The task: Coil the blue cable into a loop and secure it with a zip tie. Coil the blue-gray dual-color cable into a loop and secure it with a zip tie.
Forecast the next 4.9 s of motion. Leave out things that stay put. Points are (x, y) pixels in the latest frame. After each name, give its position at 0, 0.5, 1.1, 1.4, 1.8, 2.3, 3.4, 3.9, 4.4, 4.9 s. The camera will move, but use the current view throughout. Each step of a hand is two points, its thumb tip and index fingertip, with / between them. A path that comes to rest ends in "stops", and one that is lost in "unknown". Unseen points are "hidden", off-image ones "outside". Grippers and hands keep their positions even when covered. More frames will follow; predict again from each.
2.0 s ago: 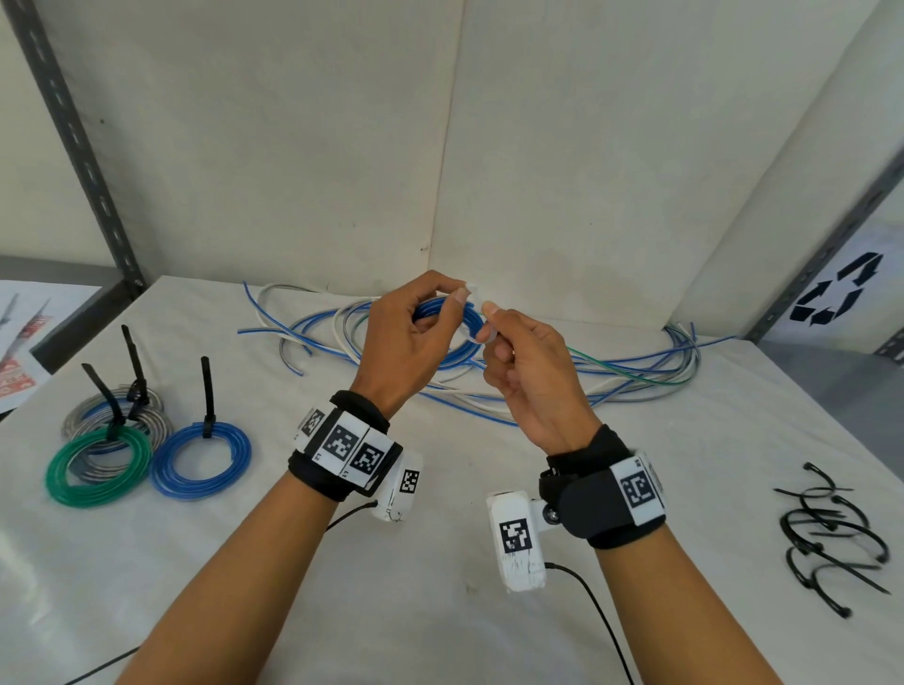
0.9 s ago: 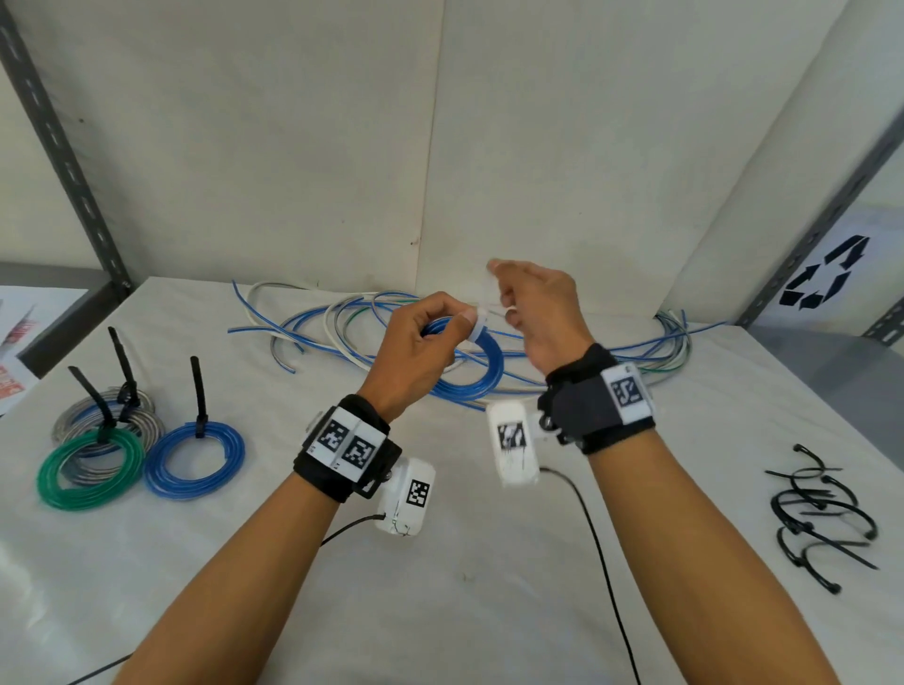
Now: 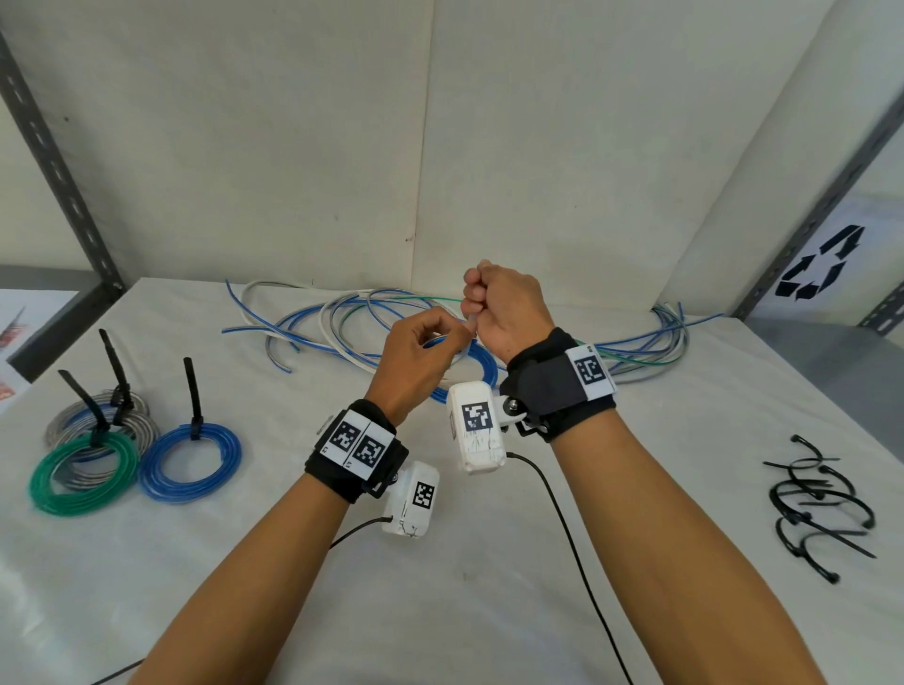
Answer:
blue-gray coiled cable: (462, 367) (463, 380) (441, 379) (344, 385) (301, 399) (201, 445) (195, 462) stops
white zip tie: (470, 321) (477, 341) (456, 311) (386, 302) (334, 318) (236, 396) (243, 422) hidden hidden hidden
blue cable: hidden hidden hidden hidden hidden hidden (441, 358) (472, 266) (501, 203) (505, 170)
left hand: (468, 322)/(462, 348) (477, 348)/(474, 361) (443, 337)/(448, 352) (369, 320)/(370, 342) (311, 354)/(326, 359) (210, 423)/(205, 419) (408, 378)/(392, 375) (460, 258)/(447, 267) (425, 217)/(414, 229) (408, 245)/(425, 256)
right hand: (481, 276)/(477, 272) (487, 309)/(484, 301) (464, 285)/(458, 283) (412, 263)/(399, 262) (334, 260)/(334, 264) (247, 430)/(266, 417) (480, 355)/(482, 354) (494, 283)/(491, 283) (584, 255)/(569, 258) (537, 254)/(533, 259)

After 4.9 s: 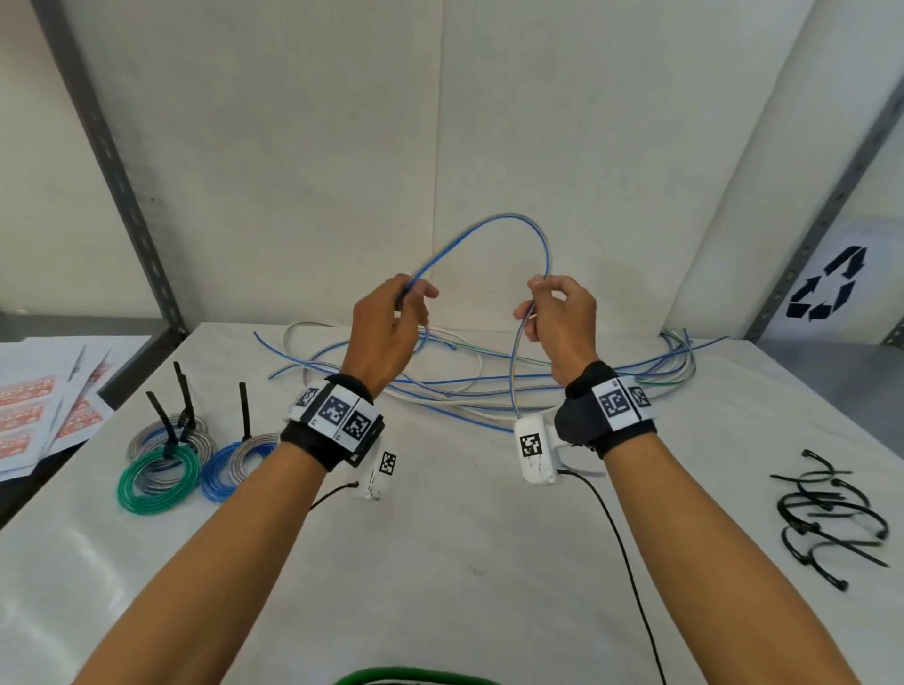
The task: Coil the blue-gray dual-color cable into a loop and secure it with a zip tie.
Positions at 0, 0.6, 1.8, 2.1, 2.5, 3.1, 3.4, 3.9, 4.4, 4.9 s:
blue cable: (494, 220) (521, 247) (434, 340) (431, 355) (465, 345) (439, 357) (439, 346) (443, 369) (433, 362) (421, 338)
left hand: (417, 283)/(432, 291) (437, 272)/(426, 246) (391, 301)/(400, 312) (377, 302)/(387, 303) (428, 352)/(441, 359) (420, 343)/(425, 347) (415, 334)/(427, 336) (441, 332)/(443, 353) (425, 319)/(419, 353) (388, 301)/(399, 331)
right hand: (528, 286)/(526, 291) (482, 295)/(470, 311) (462, 321)/(470, 301) (471, 341)/(462, 333) (453, 339)/(450, 320) (451, 334)/(452, 333) (467, 327)/(467, 333) (448, 341)/(451, 344) (441, 336)/(440, 337) (440, 331)/(438, 321)

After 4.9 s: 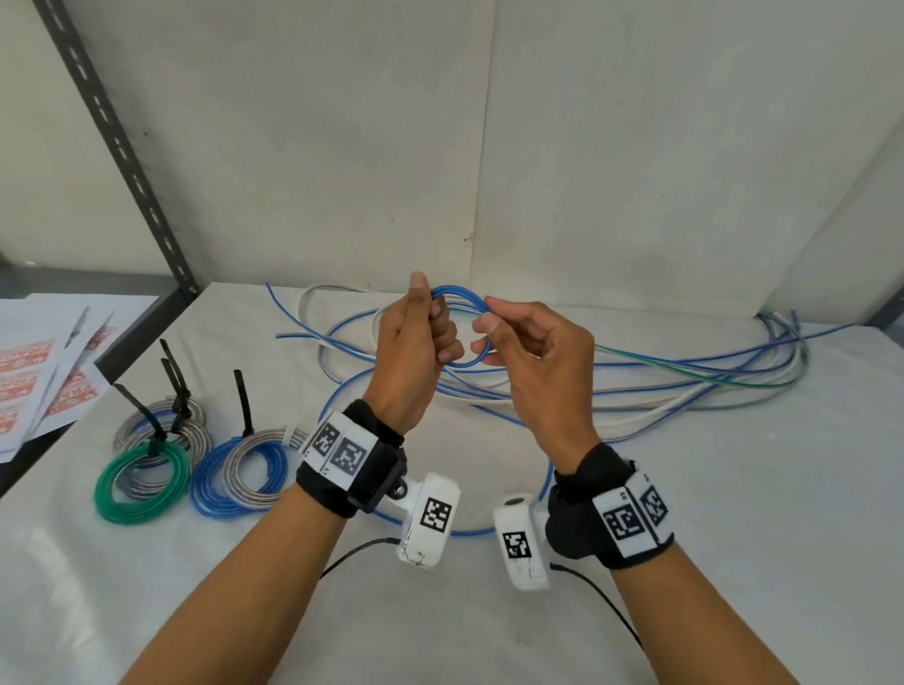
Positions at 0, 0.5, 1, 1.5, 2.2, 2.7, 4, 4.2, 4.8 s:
blue cable: (460, 326) (486, 367) (446, 309) (466, 306) (460, 323) (477, 329) (487, 371) (485, 376) (491, 309)
left hand: (418, 273)/(431, 316) (472, 311)/(469, 359) (403, 262)/(413, 298) (422, 272)/(440, 304) (433, 265)/(421, 307) (460, 291)/(468, 320) (477, 350)/(482, 333) (474, 359)/(472, 356) (457, 297)/(465, 301)
right hand: (487, 319)/(485, 304) (501, 339)/(485, 334) (493, 315)/(496, 313) (503, 310)/(505, 291) (507, 307)/(506, 309) (514, 303)/(515, 306) (506, 341)/(496, 330) (498, 351)/(484, 344) (539, 292)/(529, 285)

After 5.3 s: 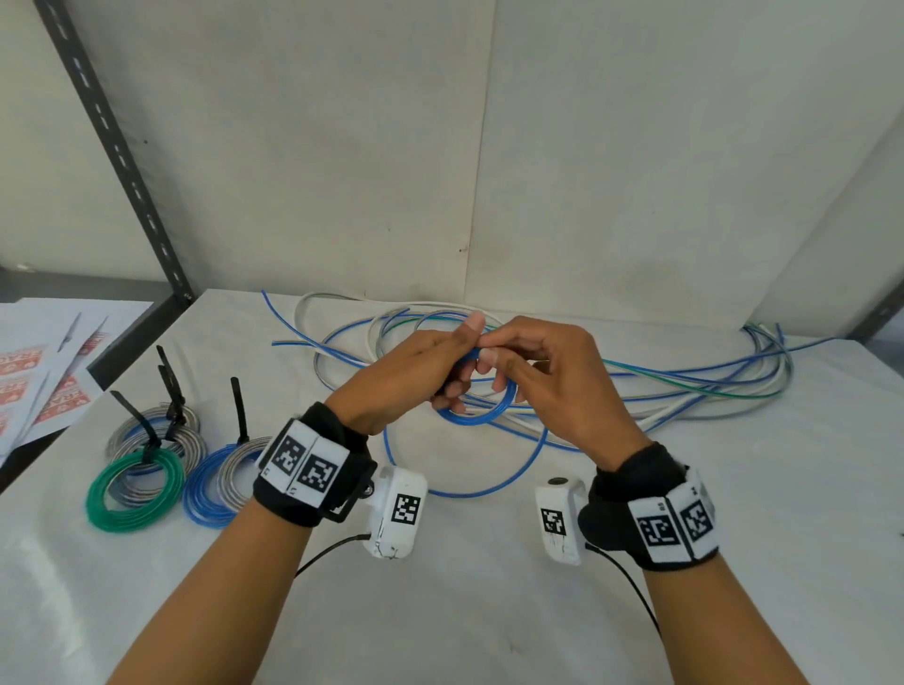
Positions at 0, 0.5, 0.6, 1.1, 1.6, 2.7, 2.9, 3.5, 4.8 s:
blue cable: (476, 386) (445, 325) (439, 315) (471, 364) (453, 320) (461, 349) (458, 343) (467, 383) (459, 353)
left hand: (481, 313)/(464, 377) (405, 262)/(403, 312) (389, 258)/(398, 309) (450, 293)/(463, 350) (413, 263)/(416, 313) (443, 280)/(429, 331) (442, 280)/(421, 324) (462, 357)/(465, 349) (449, 335)/(446, 332)
right hand: (486, 349)/(475, 348) (492, 326)/(490, 318) (479, 327)/(483, 310) (506, 335)/(491, 321) (503, 317)/(500, 313) (509, 321)/(509, 320) (501, 323)/(502, 319) (495, 352)/(493, 349) (518, 326)/(510, 319)

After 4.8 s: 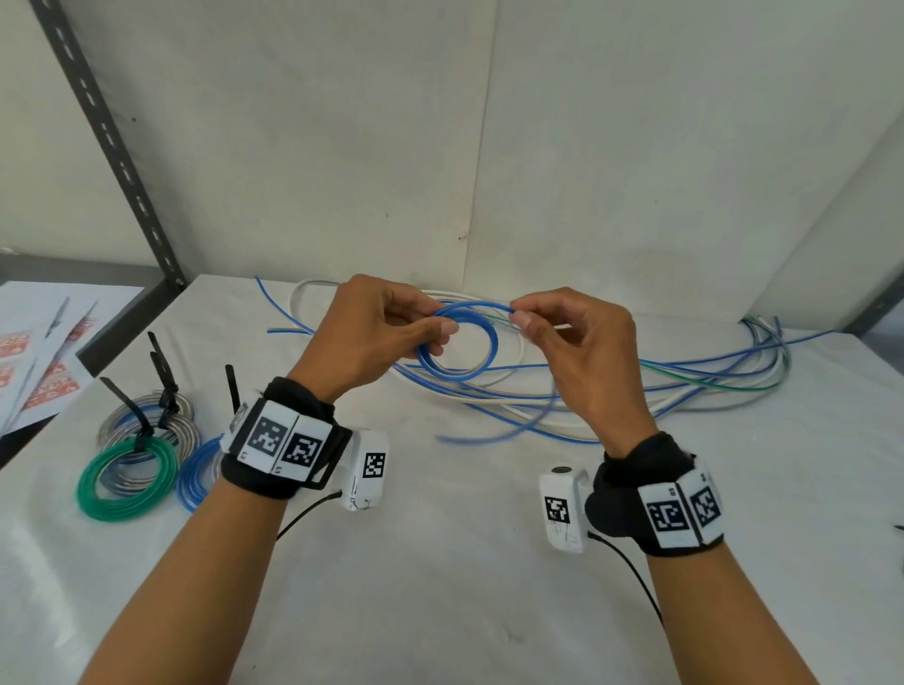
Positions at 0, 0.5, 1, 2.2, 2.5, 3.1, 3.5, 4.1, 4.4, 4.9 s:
blue cable: (460, 342) (466, 353) (494, 300) (499, 277) (496, 277) (493, 292) (473, 320) (474, 352) (472, 346) (474, 327)
left hand: (450, 323)/(447, 321) (457, 330)/(454, 336) (458, 310)/(459, 294) (465, 303)/(470, 288) (463, 301)/(466, 286) (459, 315)/(458, 300) (457, 311)/(457, 300) (459, 354)/(458, 338) (453, 332)/(456, 322) (448, 316)/(454, 306)
right hand: (521, 315)/(513, 308) (494, 343)/(482, 313) (528, 303)/(536, 266) (520, 309)/(546, 250) (524, 307)/(539, 254) (527, 308)/(538, 260) (516, 318)/(516, 285) (512, 338)/(500, 310) (510, 331)/(498, 298) (521, 307)/(512, 285)

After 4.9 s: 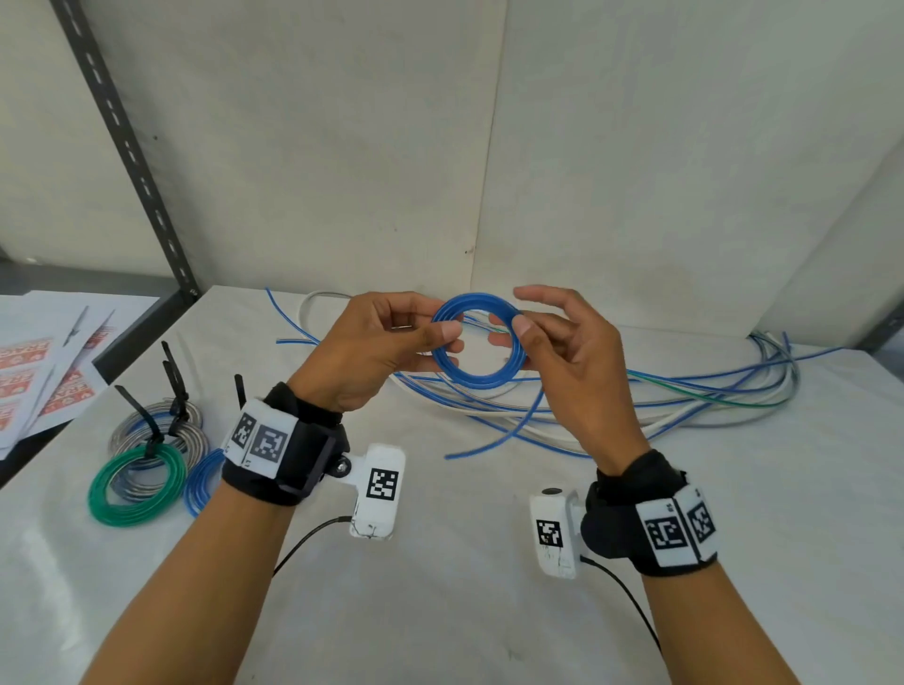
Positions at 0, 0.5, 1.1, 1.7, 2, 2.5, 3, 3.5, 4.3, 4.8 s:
blue cable: (477, 340) (484, 342) (477, 376) (466, 353) (496, 351) (481, 315) (491, 309) (487, 375) (475, 323) (474, 393)
left hand: (452, 330)/(458, 320) (465, 331)/(468, 326) (469, 302)/(457, 355) (450, 287)/(445, 342) (471, 343)/(477, 334) (454, 309)/(456, 295) (466, 315)/(465, 298) (468, 360)/(468, 370) (447, 309)/(455, 318) (468, 374)/(469, 367)
right hand: (524, 321)/(515, 300) (518, 328)/(514, 312) (502, 338)/(490, 325) (491, 340)/(497, 324) (525, 332)/(529, 311) (536, 316)/(528, 298) (530, 323)/(534, 307) (519, 340)/(504, 320) (514, 329)/(518, 317) (499, 368)/(492, 347)

